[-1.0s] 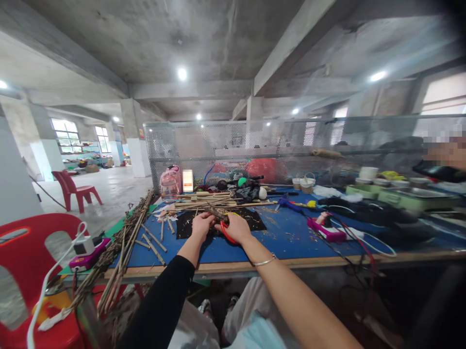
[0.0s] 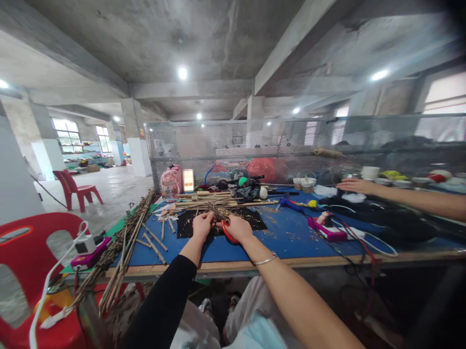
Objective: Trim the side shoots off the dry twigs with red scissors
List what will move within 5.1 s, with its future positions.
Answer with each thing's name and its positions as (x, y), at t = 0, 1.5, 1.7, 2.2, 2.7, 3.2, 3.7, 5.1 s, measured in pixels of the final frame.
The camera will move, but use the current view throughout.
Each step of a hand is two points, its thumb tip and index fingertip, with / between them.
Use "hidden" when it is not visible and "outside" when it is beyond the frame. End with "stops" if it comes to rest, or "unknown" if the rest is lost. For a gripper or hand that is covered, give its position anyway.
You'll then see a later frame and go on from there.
short dry twig: (214, 221) (213, 219) (213, 219) (214, 222) (215, 219) (215, 220) (214, 220) (196, 214)
left hand: (214, 213)/(215, 216) (215, 212)/(217, 213) (215, 212)/(216, 216) (214, 211)/(214, 217) (214, 210)/(213, 214) (213, 215)/(216, 215) (213, 214)/(214, 217) (197, 220)/(197, 220)

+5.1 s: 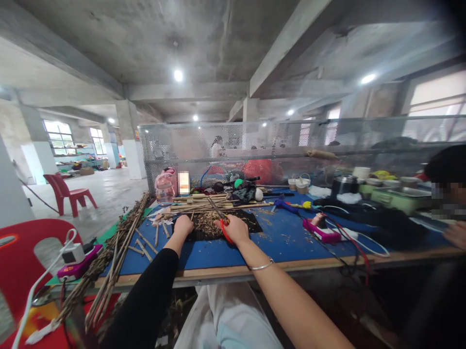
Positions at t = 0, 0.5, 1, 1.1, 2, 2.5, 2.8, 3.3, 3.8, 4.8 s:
short dry twig: (191, 218) (192, 217) (208, 226) (209, 223) (213, 230) stops
left hand: (192, 223)/(192, 224) (192, 222)/(191, 223) (212, 214)/(211, 220) (212, 214)/(211, 220) (216, 220)/(216, 215) (213, 218)/(214, 216) (213, 218)/(213, 216) (213, 218)/(213, 216) (212, 217)/(214, 215) (214, 219)/(212, 220)
right hand: (217, 222)/(226, 224) (217, 222)/(225, 224) (217, 221)/(225, 223) (217, 222)/(224, 221) (212, 222)/(221, 221) (212, 221)/(221, 222) (210, 221)/(221, 218) (212, 222)/(221, 223) (209, 223)/(217, 221) (212, 227)/(222, 222)

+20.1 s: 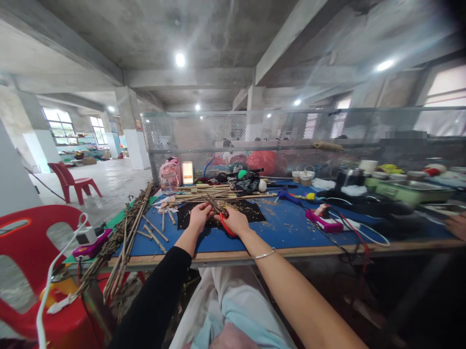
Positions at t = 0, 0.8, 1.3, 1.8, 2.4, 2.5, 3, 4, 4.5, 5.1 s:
red-handled scissors: (222, 216) (221, 217) (223, 216) (222, 218) (220, 217) (220, 217) (233, 208) (253, 195) (250, 197) (249, 198)
short dry twig: (213, 211) (212, 211) (210, 210) (212, 212) (212, 212) (211, 212) (199, 202) (206, 198) (206, 195) (205, 194)
left hand: (213, 205)/(213, 204) (210, 206)/(214, 210) (209, 206)/(213, 206) (209, 208)/(213, 210) (209, 206)/(212, 212) (208, 207)/(212, 212) (201, 204)/(201, 202) (207, 199)/(207, 196) (204, 196)/(206, 197) (204, 193)/(204, 196)
right hand: (215, 216)/(224, 215) (215, 217)/(225, 216) (216, 215)/(226, 216) (215, 219)/(224, 214) (215, 218)/(225, 215) (215, 218)/(224, 218) (224, 208)/(233, 216) (248, 194)/(247, 198) (246, 197)/(245, 201) (245, 197)/(245, 203)

